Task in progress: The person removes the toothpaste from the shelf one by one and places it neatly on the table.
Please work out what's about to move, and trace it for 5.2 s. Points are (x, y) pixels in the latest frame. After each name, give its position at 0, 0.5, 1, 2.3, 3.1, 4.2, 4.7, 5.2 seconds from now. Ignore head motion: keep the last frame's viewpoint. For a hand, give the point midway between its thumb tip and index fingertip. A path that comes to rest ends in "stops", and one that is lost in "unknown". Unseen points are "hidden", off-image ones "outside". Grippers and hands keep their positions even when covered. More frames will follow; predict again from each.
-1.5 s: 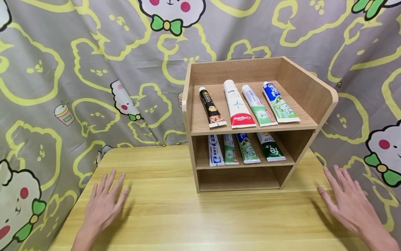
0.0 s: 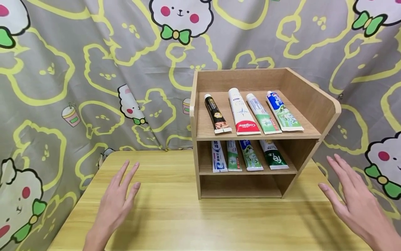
black toothpaste tube: (217, 115) (217, 115) (217, 115) (217, 115) (217, 115) (219, 102) (226, 103) (223, 97)
left hand: (137, 175) (147, 165) (167, 155) (227, 130) (228, 111) (227, 117) (228, 110) (225, 105)
right hand: (327, 173) (328, 164) (326, 151) (335, 118) (337, 99) (331, 96) stops

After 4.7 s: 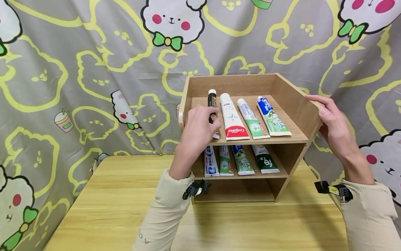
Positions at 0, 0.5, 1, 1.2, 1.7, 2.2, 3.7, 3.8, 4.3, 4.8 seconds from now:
black toothpaste tube: (213, 109) (210, 104) (217, 107) (216, 109) (203, 109) (180, 114) (159, 149) (159, 150) (160, 152) (162, 156)
left hand: (218, 115) (214, 111) (222, 110) (224, 112) (213, 117) (190, 124) (159, 158) (159, 159) (159, 160) (162, 162)

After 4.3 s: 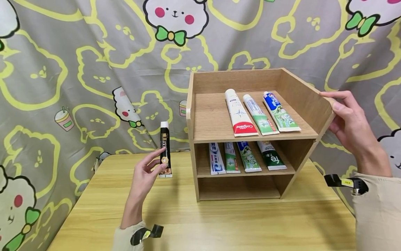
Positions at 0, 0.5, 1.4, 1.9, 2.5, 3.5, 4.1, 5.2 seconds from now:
black toothpaste tube: (165, 150) (166, 154) (171, 162) (172, 168) (174, 168) (174, 169) (171, 172) (171, 172)
left hand: (165, 158) (167, 160) (171, 168) (174, 173) (177, 173) (175, 173) (169, 168) (166, 157)

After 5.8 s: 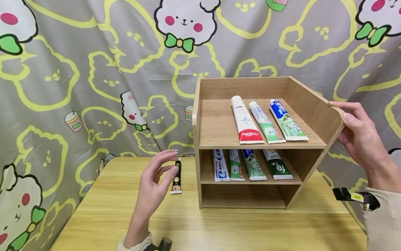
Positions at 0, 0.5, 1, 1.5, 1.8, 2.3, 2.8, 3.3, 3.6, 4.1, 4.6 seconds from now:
white and red Colgate toothpaste tube: (246, 121) (246, 121) (246, 121) (246, 121) (246, 121) (246, 121) (245, 121) (246, 120) (246, 120) (242, 117) (239, 110)
left hand: (177, 163) (198, 161) (219, 162) (232, 149) (237, 138) (250, 122) (256, 121) (256, 123) (253, 120) (243, 113) (236, 108)

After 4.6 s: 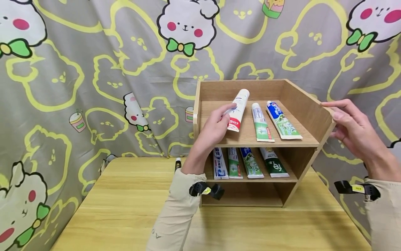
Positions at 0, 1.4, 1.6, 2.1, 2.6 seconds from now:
white and red Colgate toothpaste tube: (237, 111) (236, 114) (234, 118) (227, 127) (209, 135)
left hand: (234, 109) (239, 126) (237, 131) (227, 142) (209, 151)

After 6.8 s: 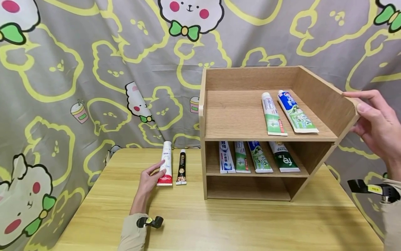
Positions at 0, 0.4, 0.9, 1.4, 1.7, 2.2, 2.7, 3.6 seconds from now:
left hand: (163, 166) (163, 169) (165, 169) (162, 170) (161, 170) (160, 167) (159, 160) (160, 153)

